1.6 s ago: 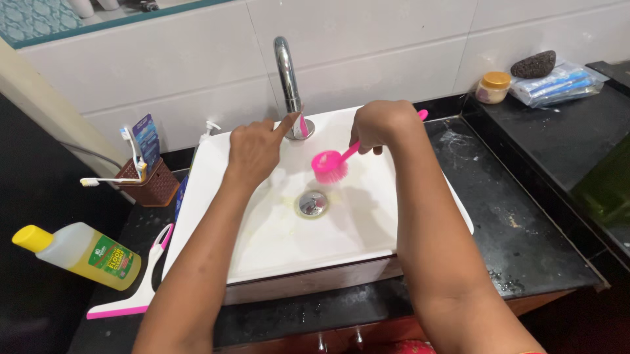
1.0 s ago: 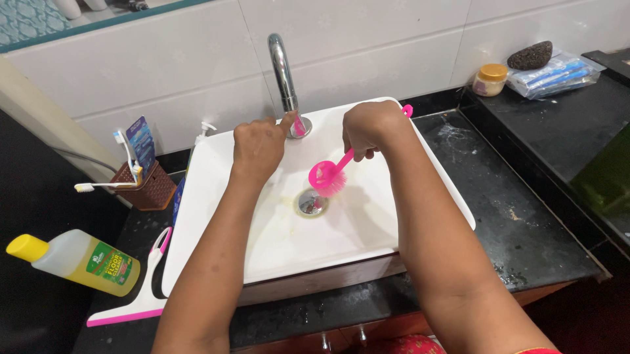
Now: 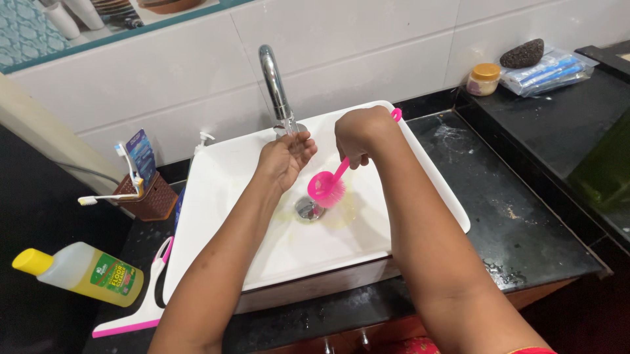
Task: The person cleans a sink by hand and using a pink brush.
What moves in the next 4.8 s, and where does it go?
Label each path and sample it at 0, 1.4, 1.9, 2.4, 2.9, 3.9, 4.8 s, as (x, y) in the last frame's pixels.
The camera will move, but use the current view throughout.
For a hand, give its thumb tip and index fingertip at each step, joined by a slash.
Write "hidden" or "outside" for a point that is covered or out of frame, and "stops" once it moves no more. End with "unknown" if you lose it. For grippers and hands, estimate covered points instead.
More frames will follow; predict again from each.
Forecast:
pink scrub brush: (338, 175) (340, 176) (340, 175) (338, 168) (330, 121) (335, 126) (349, 124)
left hand: (291, 133)/(305, 138) (273, 112)/(279, 125) (279, 106)/(286, 108) (291, 119)/(290, 114) (231, 152)/(229, 151) (235, 177)/(235, 172) (234, 177)/(232, 172)
right hand: (362, 166)/(352, 162) (362, 168)/(353, 164) (362, 167)/(351, 163) (360, 162)/(351, 157) (347, 125)/(330, 113) (360, 128)/(337, 119) (375, 128)/(362, 118)

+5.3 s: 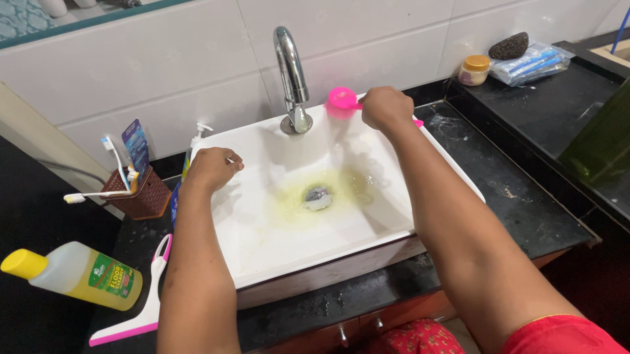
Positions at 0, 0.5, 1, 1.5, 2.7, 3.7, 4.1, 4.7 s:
pink scrub brush: (356, 105) (349, 104) (344, 101) (354, 110) (367, 141) (298, 224) (355, 172) (304, 214)
right hand: (372, 115)/(352, 105) (364, 110)/(343, 104) (361, 108)/(342, 101) (385, 112)/(360, 102) (381, 134)/(378, 131) (326, 215)/(316, 210) (372, 170)/(368, 164) (324, 210)/(318, 203)

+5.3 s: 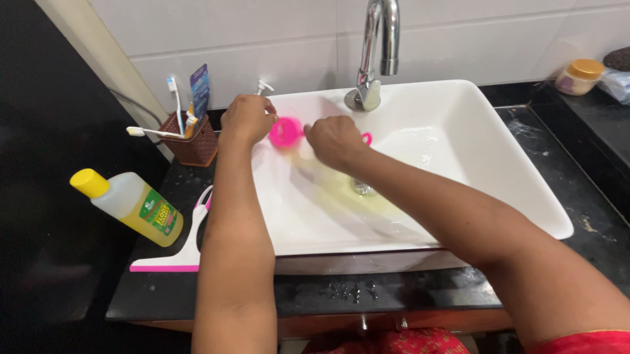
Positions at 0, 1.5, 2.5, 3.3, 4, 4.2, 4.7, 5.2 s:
pink scrub brush: (301, 133) (303, 162) (285, 191) (343, 109) (320, 144) (343, 153) (392, 191) (304, 121)
left hand: (276, 120)/(272, 116) (274, 119)/(269, 117) (265, 108)/(256, 107) (270, 107)/(258, 107) (273, 109)/(262, 109) stops
right hand: (318, 136)/(317, 135) (325, 154)/(307, 153) (296, 197)/(298, 207) (369, 120)/(351, 99) (340, 152)/(327, 140) (383, 162)/(385, 163) (432, 193)/(414, 182) (336, 119)/(315, 111)

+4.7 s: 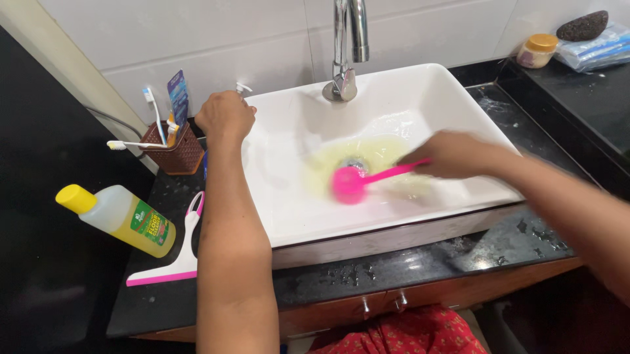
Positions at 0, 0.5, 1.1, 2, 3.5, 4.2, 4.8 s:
pink scrub brush: (376, 177) (284, 119) (336, 135) (325, 137) (427, 140) (431, 75) (412, 97)
right hand: (413, 174)/(395, 167) (315, 114)/(294, 108) (365, 144)/(352, 129) (349, 145)/(337, 131) (452, 138)/(428, 130) (442, 84)/(432, 77) (435, 115)/(423, 103)

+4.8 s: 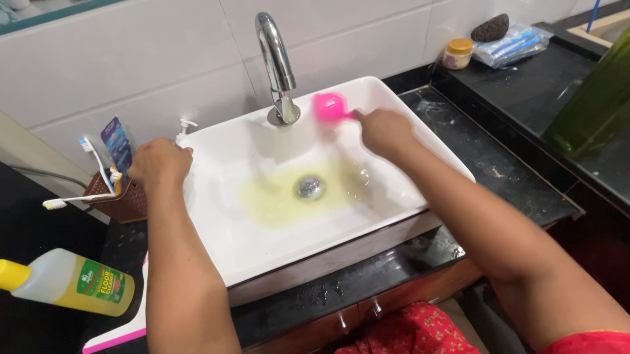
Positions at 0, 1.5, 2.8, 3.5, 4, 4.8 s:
pink scrub brush: (348, 115) (352, 131) (409, 150) (431, 133) (378, 98) (425, 172)
left hand: (191, 152)/(177, 154) (194, 154)/(183, 157) (199, 155)/(183, 156) (208, 158)/(196, 162) (211, 162)/(198, 164) (210, 166)/(198, 167)
right hand: (372, 129)/(360, 118) (361, 146)/(357, 140) (442, 137)/(411, 145) (459, 119)/(445, 130) (403, 96)/(386, 94) (465, 139)/(425, 151)

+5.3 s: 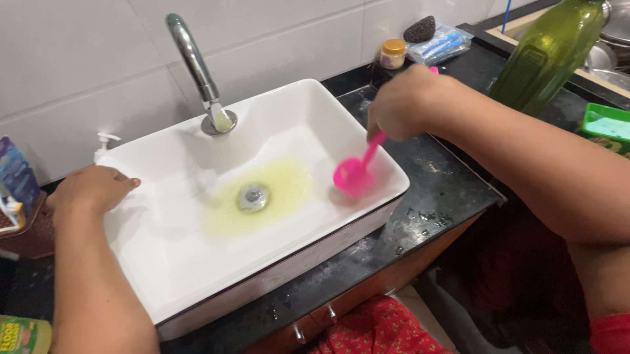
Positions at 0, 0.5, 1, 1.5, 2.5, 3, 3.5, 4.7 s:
pink scrub brush: (369, 155) (354, 151) (280, 174) (190, 228) (350, 183) (233, 246) (357, 163) (179, 194)
left hand: (136, 183)/(123, 184) (134, 181)/(120, 183) (132, 181)/(114, 182) (87, 178)/(65, 189) (136, 191)/(134, 195) (87, 146)/(86, 147) (79, 158)/(79, 160) (90, 163)/(88, 164)
right hand: (394, 124)/(369, 138) (371, 126)/(356, 134) (314, 163)/(288, 163) (215, 220)/(197, 217) (376, 152)/(365, 151) (257, 229)/(234, 237) (371, 144)/(354, 152) (209, 192)/(185, 188)

